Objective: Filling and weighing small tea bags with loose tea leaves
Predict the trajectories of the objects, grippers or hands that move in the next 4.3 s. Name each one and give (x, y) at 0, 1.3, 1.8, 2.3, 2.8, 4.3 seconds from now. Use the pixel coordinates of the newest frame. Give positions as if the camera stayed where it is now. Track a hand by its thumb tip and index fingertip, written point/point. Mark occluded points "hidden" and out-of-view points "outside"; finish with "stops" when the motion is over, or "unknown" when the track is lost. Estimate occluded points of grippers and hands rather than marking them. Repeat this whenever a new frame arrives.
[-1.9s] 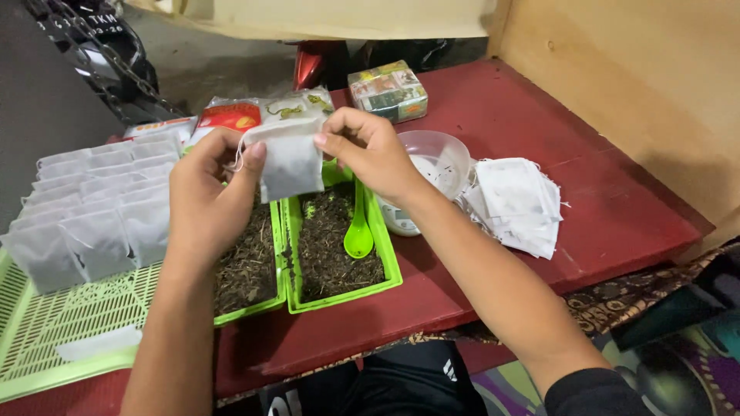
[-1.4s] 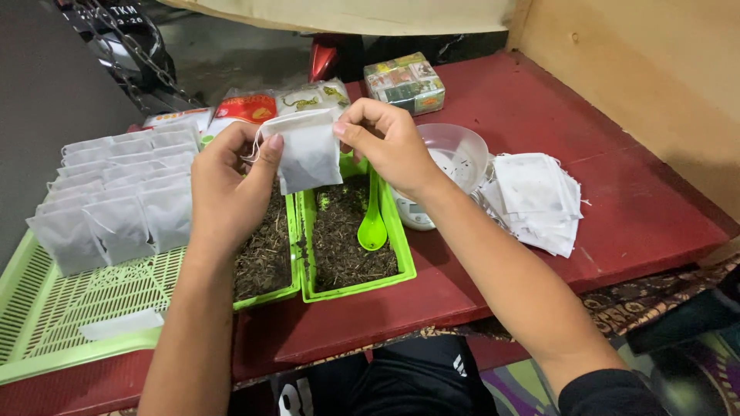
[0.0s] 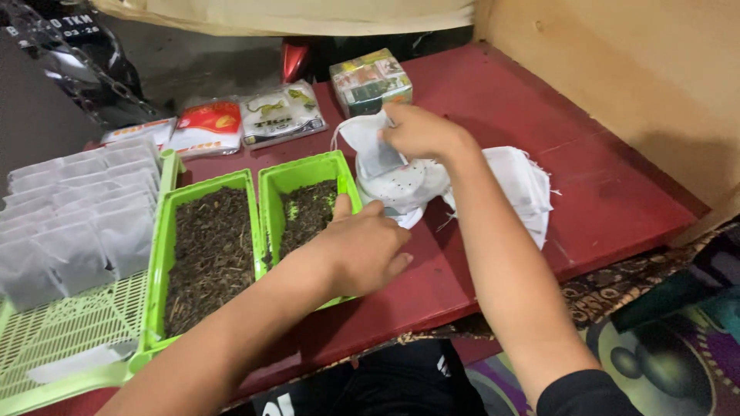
filled white drawstring tea bag: (371, 143) (370, 139) (379, 119) (380, 147) (384, 136) (400, 131)
left hand: (407, 260)/(399, 254) (419, 271)/(404, 244) (365, 138)/(363, 148) (361, 164)/(349, 154) (361, 138)/(360, 135) (318, 73)/(305, 102)
right hand: (383, 133)/(383, 132) (388, 129)/(383, 121) (392, 118)/(383, 113) (392, 134)/(388, 139) (393, 129)/(389, 126) (376, 69)/(404, 99)

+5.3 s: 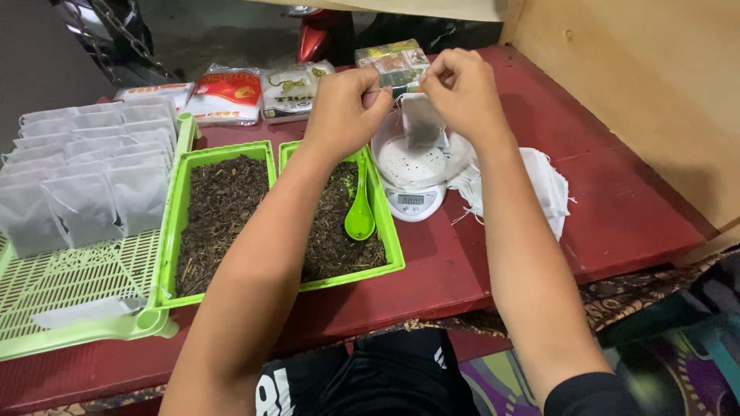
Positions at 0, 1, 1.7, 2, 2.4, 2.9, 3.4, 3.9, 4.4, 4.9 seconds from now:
filled white drawstring tea bag: (422, 121) (422, 121) (424, 103) (420, 108) (416, 117) stops
left hand: (386, 92)/(361, 108) (399, 111)/(380, 116) (408, 79)/(408, 82) (405, 81)/(403, 84) (401, 113)/(401, 100) (396, 97)/(398, 75) (389, 87)/(392, 87) (387, 89)/(390, 90) (397, 95)/(399, 95) (400, 81)/(391, 107)
right hand: (430, 79)/(427, 89) (435, 93)/(446, 98) (434, 92)/(434, 93) (428, 100)/(429, 95) (427, 127)/(428, 110) (443, 101)/(442, 78) (449, 83)/(453, 79) (449, 85)/(451, 82) (433, 110)/(439, 84) (434, 103)/(425, 92)

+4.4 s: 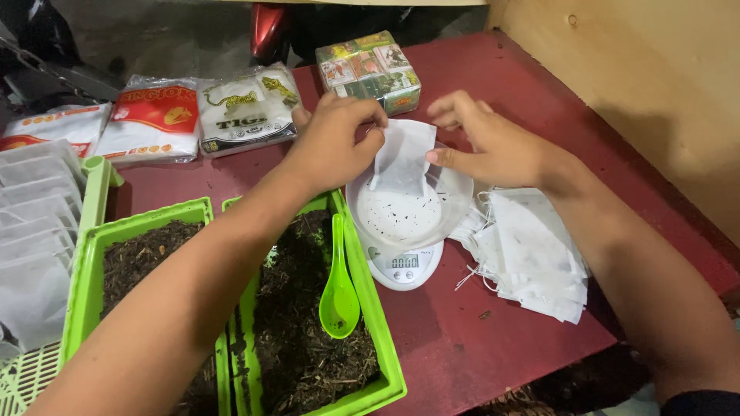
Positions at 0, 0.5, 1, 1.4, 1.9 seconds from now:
filled white drawstring tea bag: (402, 157) (399, 164) (369, 141) (212, 212) outside
left hand: (380, 132)/(382, 131) (385, 122)/(373, 154) (344, 112)/(349, 121) (137, 144)/(166, 174) outside
right hand: (431, 155)/(435, 114) (432, 149)/(419, 132) (435, 122)/(415, 94) (305, 163)/(262, 145) outside

